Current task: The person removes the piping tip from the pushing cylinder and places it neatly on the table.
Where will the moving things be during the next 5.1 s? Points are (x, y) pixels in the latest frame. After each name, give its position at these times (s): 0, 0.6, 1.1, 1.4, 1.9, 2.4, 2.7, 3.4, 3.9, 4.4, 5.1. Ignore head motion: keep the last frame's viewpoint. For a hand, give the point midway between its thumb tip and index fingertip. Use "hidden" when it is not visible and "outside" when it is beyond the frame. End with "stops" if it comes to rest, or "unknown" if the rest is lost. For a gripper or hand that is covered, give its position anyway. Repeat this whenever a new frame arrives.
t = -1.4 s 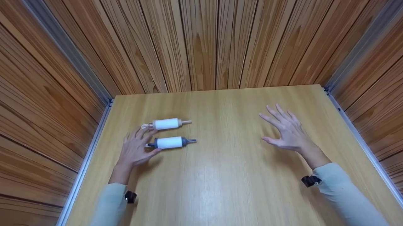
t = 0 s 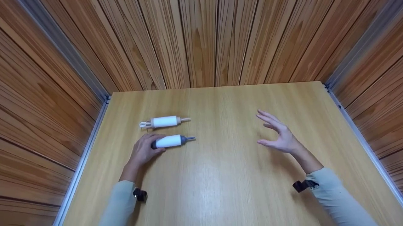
white pushing cylinder with gray end: (167, 141) (167, 141) (167, 140) (167, 139) (171, 138) (178, 135) (184, 135) (193, 136) (200, 138) (205, 142) (210, 146)
gray piping tip: (186, 139) (186, 139) (185, 138) (186, 136) (191, 136) (197, 133) (204, 132) (214, 133) (220, 136) (226, 141) (233, 146)
left hand: (169, 143) (168, 142) (167, 141) (167, 141) (172, 140) (177, 136) (184, 136) (194, 138) (200, 140) (205, 144) (211, 147)
right hand: (261, 129) (261, 128) (258, 130) (255, 133) (253, 135) (249, 136) (247, 135) (243, 138) (243, 138) (239, 141) (234, 145)

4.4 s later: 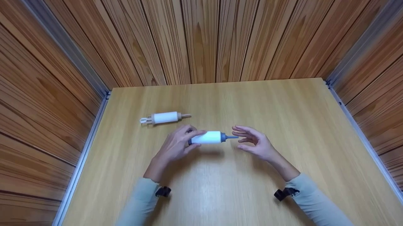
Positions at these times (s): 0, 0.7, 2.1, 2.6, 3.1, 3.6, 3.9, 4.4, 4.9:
white pushing cylinder with gray end: (206, 137) (212, 141) (216, 143) stops
gray piping tip: (227, 137) (234, 142) (239, 142) stops
left hand: (206, 139) (213, 143) (219, 146) stops
right hand: (240, 137) (235, 141) (236, 142) (234, 142) (235, 142) (237, 142) (236, 144) stops

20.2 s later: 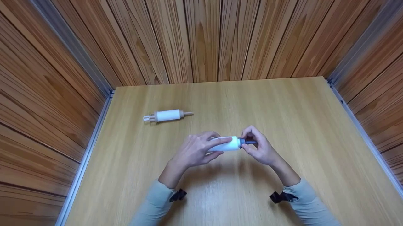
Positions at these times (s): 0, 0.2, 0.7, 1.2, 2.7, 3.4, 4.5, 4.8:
white pushing cylinder with gray end: (224, 145) (224, 145) (223, 144) (223, 143) (223, 142) (219, 138) (208, 131) (206, 131)
left hand: (230, 147) (230, 147) (229, 146) (229, 146) (229, 145) (225, 140) (213, 132) (211, 133)
right hand: (245, 141) (245, 140) (244, 141) (244, 140) (247, 140) (253, 139) stops

